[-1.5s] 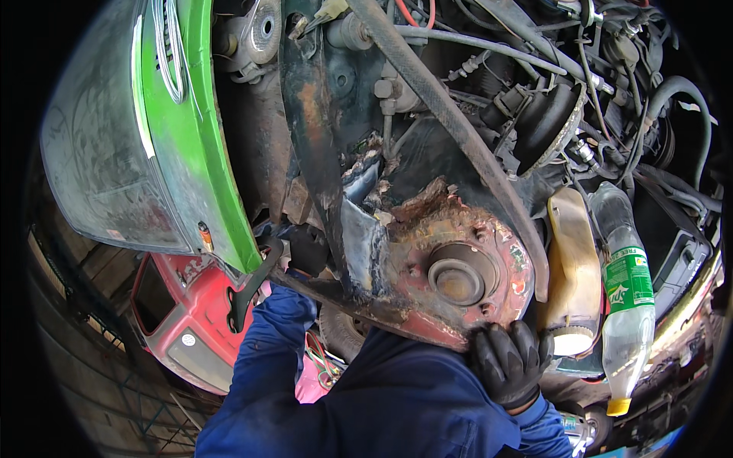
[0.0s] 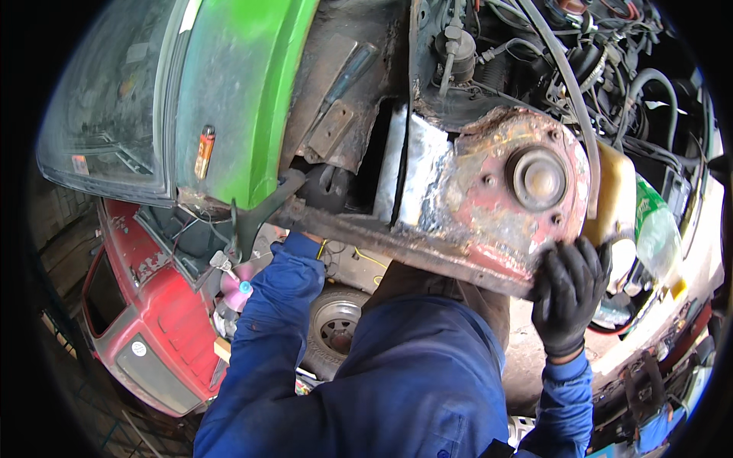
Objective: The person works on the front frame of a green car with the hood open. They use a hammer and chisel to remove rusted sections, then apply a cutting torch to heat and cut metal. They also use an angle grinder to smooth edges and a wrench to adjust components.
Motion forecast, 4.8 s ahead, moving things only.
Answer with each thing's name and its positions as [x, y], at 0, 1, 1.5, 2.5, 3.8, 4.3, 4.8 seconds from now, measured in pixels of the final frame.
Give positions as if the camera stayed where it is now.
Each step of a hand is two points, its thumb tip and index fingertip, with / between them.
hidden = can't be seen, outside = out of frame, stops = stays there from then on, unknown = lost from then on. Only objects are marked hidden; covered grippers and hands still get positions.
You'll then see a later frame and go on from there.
left hand: [339, 170]/[336, 169] [413, 329]/[426, 317] [415, 335]/[428, 324] [412, 213]/[393, 145] [391, 223]/[378, 178] [397, 228]/[377, 175] [426, 200]/[402, 148]
right hand: [548, 276]/[551, 256] [541, 262]/[561, 251] [551, 265]/[573, 251] [560, 281]/[581, 260] [548, 306]/[567, 284] [550, 309]/[568, 285] [571, 291]/[586, 267]

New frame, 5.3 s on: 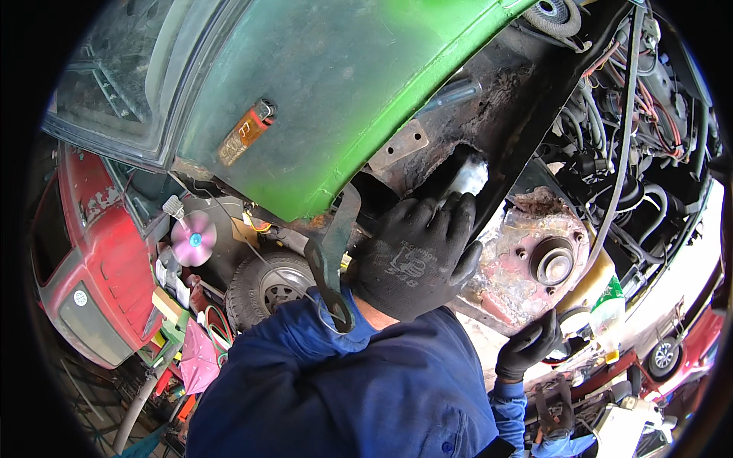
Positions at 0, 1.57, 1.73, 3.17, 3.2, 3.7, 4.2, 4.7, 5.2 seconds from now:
left hand: [471, 244]/[467, 198] [467, 249]/[464, 198] [461, 247]/[460, 196] [396, 248]/[402, 208] [397, 249]/[402, 209] [419, 245]/[425, 199] [462, 252]/[479, 208] [474, 285]/[485, 251] [478, 288]/[489, 247]
right hand: [535, 330]/[552, 312] [533, 330]/[550, 312] [532, 327]/[549, 310] [505, 334]/[524, 323] [506, 335]/[524, 325] [509, 329]/[528, 318] [548, 333]/[565, 317] [589, 148]/[543, 127] [539, 145]/[522, 140]

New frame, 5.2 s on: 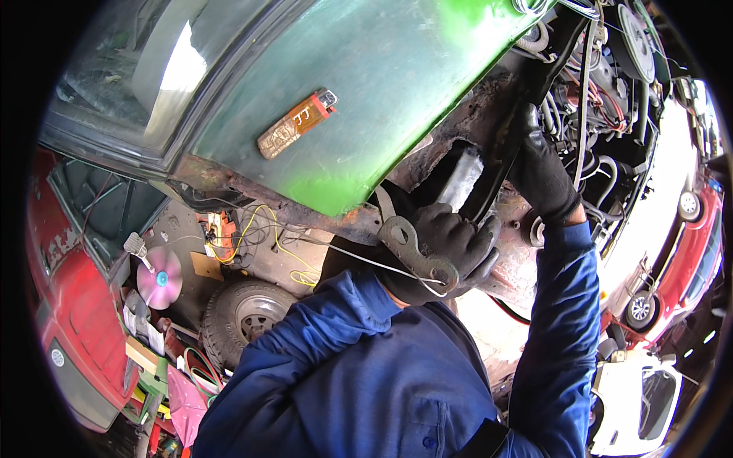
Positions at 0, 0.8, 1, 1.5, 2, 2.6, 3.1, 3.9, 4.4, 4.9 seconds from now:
left hand: [489, 258]/[494, 221] [485, 259]/[493, 224] [482, 258]/[490, 223] [483, 256]/[491, 219] [485, 254]/[493, 219] [470, 220]/[481, 199] [445, 177]/[445, 150] [481, 195]/[472, 163] [453, 221]/[451, 194] [453, 175]/[492, 198]
right hand: [520, 135]/[499, 133] [506, 118]/[488, 111] [503, 117]/[486, 117] [507, 104]/[485, 142] [497, 108]/[491, 138] [525, 280]/[534, 249] [420, 332]/[420, 322] [423, 299]/[425, 289] [386, 238]/[392, 226] [379, 210]/[385, 198]

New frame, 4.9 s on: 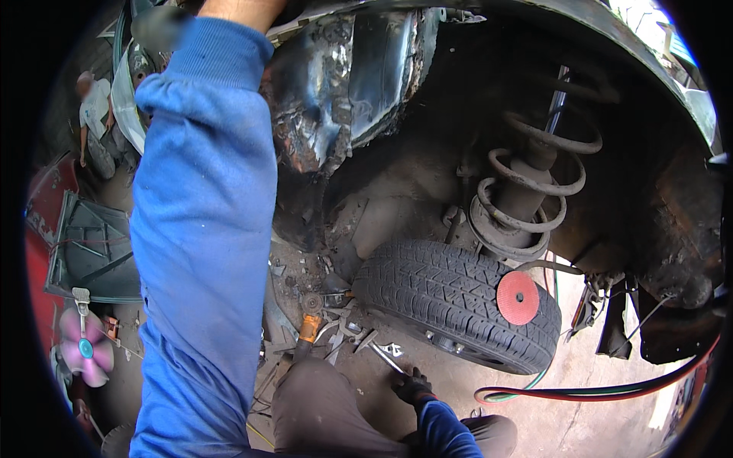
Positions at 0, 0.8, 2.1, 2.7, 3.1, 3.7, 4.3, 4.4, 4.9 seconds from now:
hammer with a steel handle: [386, 357] [381, 357] [386, 176] [418, 72] [410, 110] [378, 240] hidden hidden outside
left hand: outside outside outside outside outside outside [411, 38]/[388, 70] [409, 35]/[386, 66] [416, 20]/[397, 36]
right hand: [391, 386]/[398, 372] [389, 383]/[389, 371] [390, 213]/[372, 198] [406, 66]/[392, 86] [403, 136]/[391, 145] [371, 396]/[374, 350] unknown

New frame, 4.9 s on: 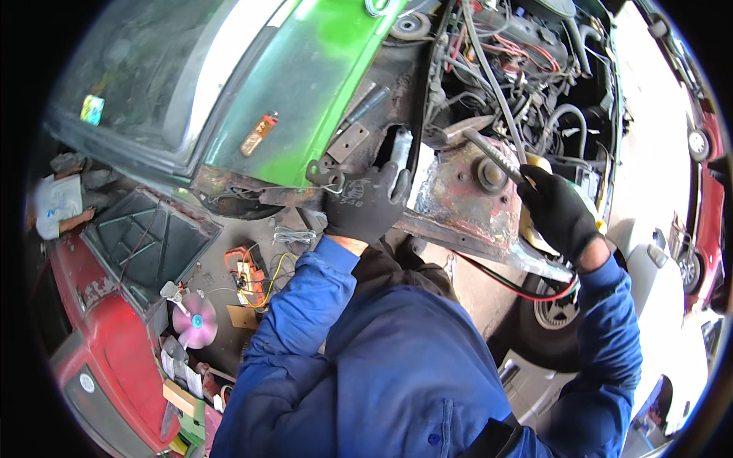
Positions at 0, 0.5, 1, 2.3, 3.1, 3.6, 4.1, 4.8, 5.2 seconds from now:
hammer with a steel handle: [489, 152] [463, 154] [471, 152] [468, 165] [555, 154] [449, 95] [421, 102] [415, 110] [418, 117]
left hand: [401, 177]/[391, 171] [392, 185]/[391, 171] [408, 198]/[398, 179] [419, 210]/[402, 185] [431, 203]/[405, 191] [426, 187]/[402, 192] [420, 184]/[396, 183] stops
right hand: [521, 188]/[523, 175] [466, 198]/[471, 192] [489, 199]/[487, 182] [503, 193]/[495, 184] [560, 203]/[547, 189] [482, 100]/[488, 85] [454, 94]/[448, 66] [447, 94]/[433, 66] [448, 99]/[437, 70]

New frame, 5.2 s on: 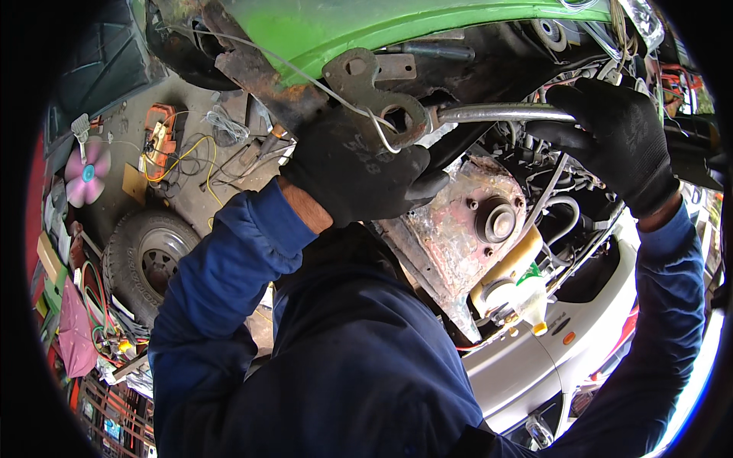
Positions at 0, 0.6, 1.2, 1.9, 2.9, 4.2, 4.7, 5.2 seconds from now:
hammer with a steel handle: [490, 112] [494, 110] [491, 107] [487, 90] [464, 95] [484, 102] [473, 262] [448, 268]
left hand: [422, 177]/[397, 161] [430, 180]/[403, 156] [424, 178]/[398, 160] [436, 182]/[400, 161] [427, 180]/[394, 158] [417, 178]/[396, 161] [414, 125]/[410, 111] [400, 74]/[395, 71]
right hand: [542, 130]/[553, 95] [544, 126]/[555, 91] [545, 127]/[550, 91] [555, 126]/[551, 101] [547, 140]/[508, 91] [544, 152]/[534, 113] [454, 307]/[463, 284] [425, 327]/[457, 291]

